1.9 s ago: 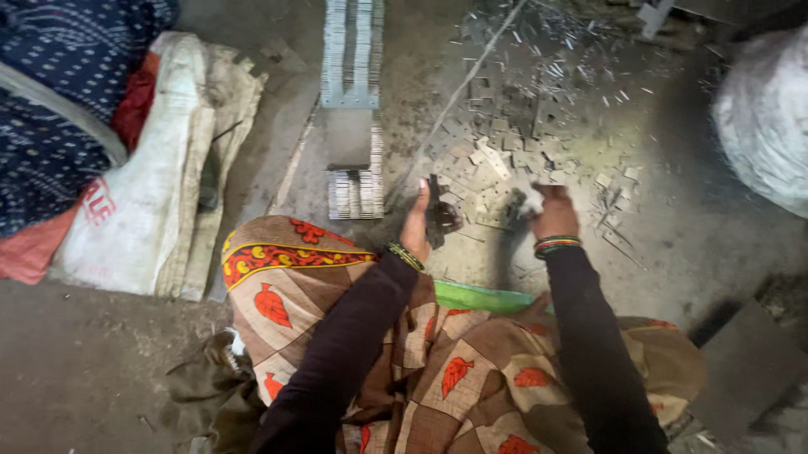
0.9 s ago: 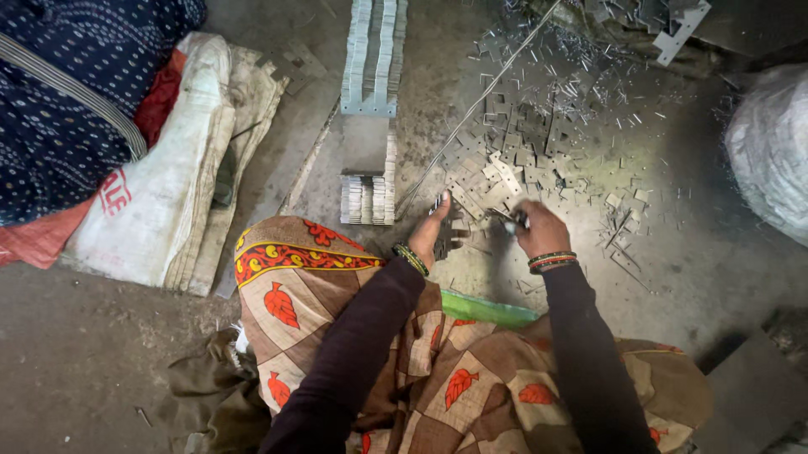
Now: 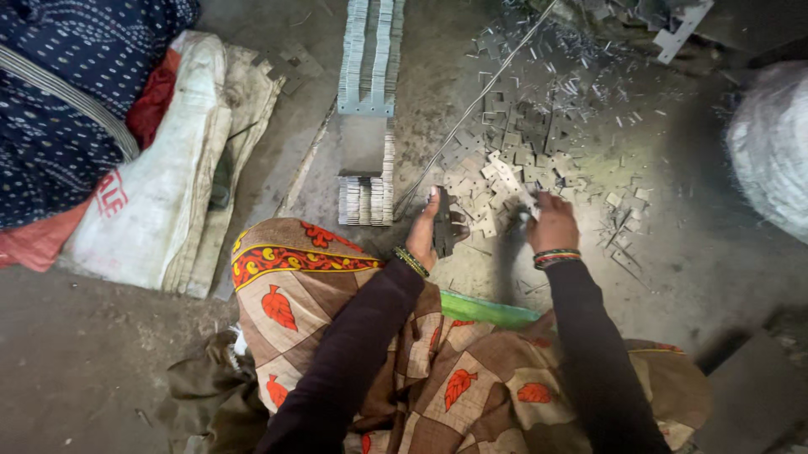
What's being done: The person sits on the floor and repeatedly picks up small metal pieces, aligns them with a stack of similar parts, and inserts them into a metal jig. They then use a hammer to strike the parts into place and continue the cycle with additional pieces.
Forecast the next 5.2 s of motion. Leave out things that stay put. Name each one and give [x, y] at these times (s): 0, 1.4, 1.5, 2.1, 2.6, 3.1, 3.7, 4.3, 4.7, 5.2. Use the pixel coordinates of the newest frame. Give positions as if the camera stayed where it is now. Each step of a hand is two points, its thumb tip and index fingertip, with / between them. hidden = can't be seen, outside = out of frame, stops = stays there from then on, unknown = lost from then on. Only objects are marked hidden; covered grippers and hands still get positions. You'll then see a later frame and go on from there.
left hand: [430, 192]/[454, 202] [444, 195]/[470, 207] [433, 190]/[466, 202] [429, 188]/[450, 193] [424, 190]/[450, 193] [424, 190]/[441, 197] [436, 192]/[446, 200] [423, 190]/[441, 195] [437, 191]/[449, 195] [457, 201]/[465, 205]
right hand: [528, 220]/[535, 197] [486, 215]/[487, 200] [479, 217]/[482, 201] [498, 219]/[508, 205] [484, 225]/[500, 208] [489, 231]/[499, 208] [505, 223]/[518, 208] [498, 219]/[500, 192] [503, 207]/[503, 188] [531, 210]/[546, 196]

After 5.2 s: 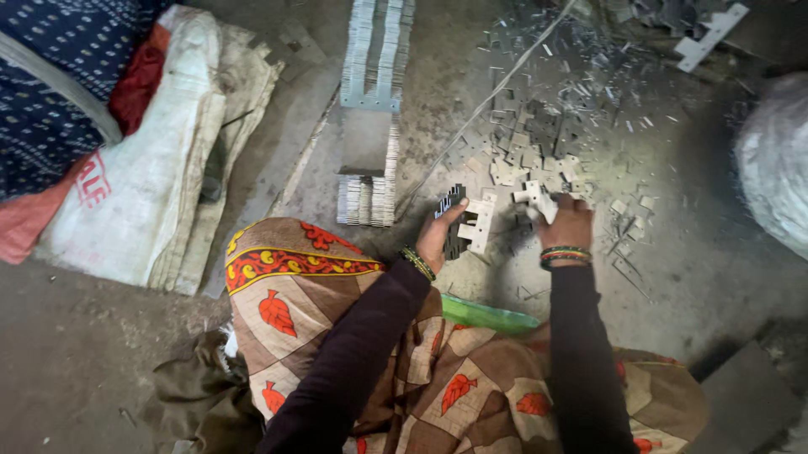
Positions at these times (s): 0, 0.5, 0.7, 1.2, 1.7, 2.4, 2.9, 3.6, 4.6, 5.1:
stack of notched metal plates: [456, 222] [465, 229] [466, 230] [461, 223] [440, 212] [434, 209] [440, 204] [429, 211] [455, 215] [462, 218]
left hand: [464, 202]/[471, 206] [456, 197]/[488, 209] [460, 200]/[486, 209] [453, 197]/[473, 202] [422, 189]/[452, 187] [437, 191]/[436, 185] [441, 190]/[443, 185] [434, 193]/[432, 189] [460, 201]/[472, 198] [454, 198]/[476, 202]
right hand: [535, 211]/[551, 198] [527, 202]/[538, 180] [532, 213]/[555, 196] [520, 259]/[524, 224] [497, 204]/[496, 192] [470, 201]/[469, 182] [488, 200]/[481, 181] [497, 217]/[507, 211] [528, 236]/[547, 222] [514, 232]/[528, 205]

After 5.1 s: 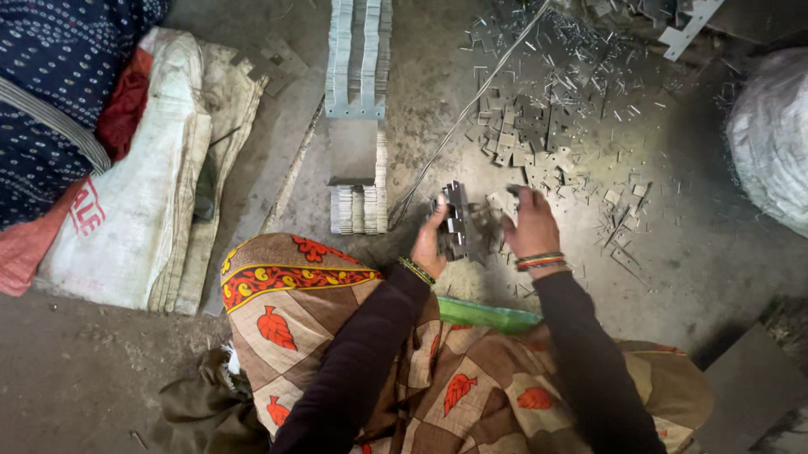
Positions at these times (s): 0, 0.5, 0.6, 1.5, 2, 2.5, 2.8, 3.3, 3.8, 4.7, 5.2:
stack of notched metal plates: [453, 221] [448, 216] [453, 214] [427, 222] [423, 224] [429, 224] [440, 226] [459, 234] [467, 226] [465, 225] [405, 141]
left hand: [444, 201]/[467, 204] [440, 200]/[455, 200] [437, 199]/[457, 198] [411, 208]/[431, 198] [404, 209]/[423, 199] [414, 204]/[432, 195] [432, 208]/[447, 205] [451, 209]/[463, 210] [474, 250]/[441, 196] [461, 248]/[449, 204] [395, 173]/[380, 112]
right hand: [507, 230]/[519, 203] [502, 214]/[501, 209] [496, 222]/[491, 211] [458, 272]/[458, 253] [531, 232]/[532, 229] [555, 235]/[568, 233] [548, 262]/[554, 255] [477, 245]/[483, 225] [490, 248]/[485, 211] [473, 245]/[486, 199] [416, 162]/[421, 111]

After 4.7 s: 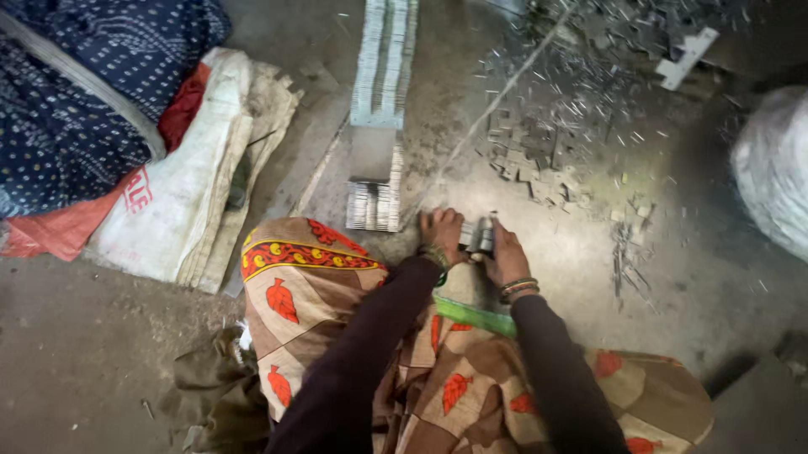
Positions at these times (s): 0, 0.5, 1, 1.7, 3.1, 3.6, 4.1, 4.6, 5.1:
stack of notched metal plates: [475, 236] [425, 153] [391, 127] [403, 119] [399, 140] stops
pile of loose metal plates: hidden hidden [517, 157] [517, 157] [517, 157] [517, 157] [524, 147] [554, 189] [549, 205]
left hand: [470, 258]/[461, 216] [413, 180]/[404, 126] [383, 154]/[363, 89] [387, 128]/[408, 91] [391, 137]/[405, 97] [397, 147]/[408, 101] [398, 156]/[407, 98] stops
right hand: [481, 255]/[496, 212] [433, 172]/[439, 125] [400, 154]/[413, 107] [384, 202]/[377, 189] [383, 17]/outside [540, 151]/[547, 134] [504, 137]/[513, 106] [597, 133]/[616, 142] [569, 162]/[595, 160]

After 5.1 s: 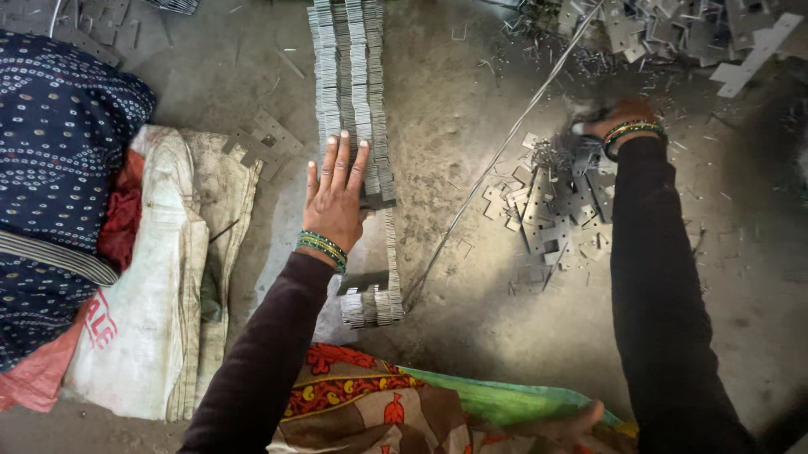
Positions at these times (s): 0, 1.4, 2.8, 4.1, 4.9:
pile of loose metal plates: [562, 195] [569, 258] stops
left hand: [369, 213]/[363, 143] [486, 297]/[507, 287] [509, 303]/[491, 264] [463, 275]/[486, 280] [454, 274]/[484, 282]
right hand: [582, 132]/[614, 120] [563, 295]/[579, 271] [578, 297]/[582, 287] [551, 295]/[561, 280] [520, 323]/[519, 295]

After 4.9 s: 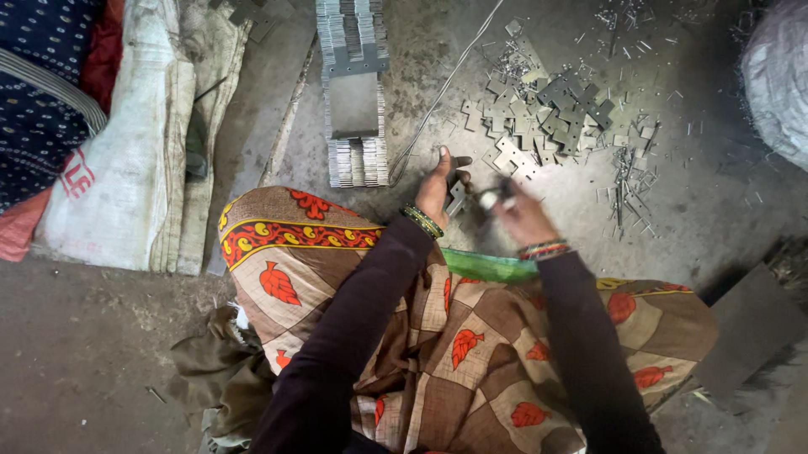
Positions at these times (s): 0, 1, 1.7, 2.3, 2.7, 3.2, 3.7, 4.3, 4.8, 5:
small stack of notched metal plates: [456, 198] [449, 195] [453, 198] [461, 187] [465, 185] [461, 190] [458, 193] [464, 194] [467, 183] [458, 184]
left hand: [441, 150]/[467, 164] [443, 147]/[468, 163] [452, 152]/[470, 168] [447, 149]/[471, 160] [466, 158]/[481, 164] [460, 157]/[480, 165] [460, 156]/[476, 168] [461, 155]/[487, 168] [453, 151]/[484, 159] [448, 150]/[479, 159]
right hand: [495, 204]/[497, 180] [513, 167]/[518, 162] [513, 182]/[529, 167] [527, 157]/[520, 146] [559, 168]/[559, 137] [530, 191]/[555, 174] [512, 196]/[536, 178] [545, 177]/[541, 149] [521, 167]/[534, 147] [510, 177]/[529, 157]

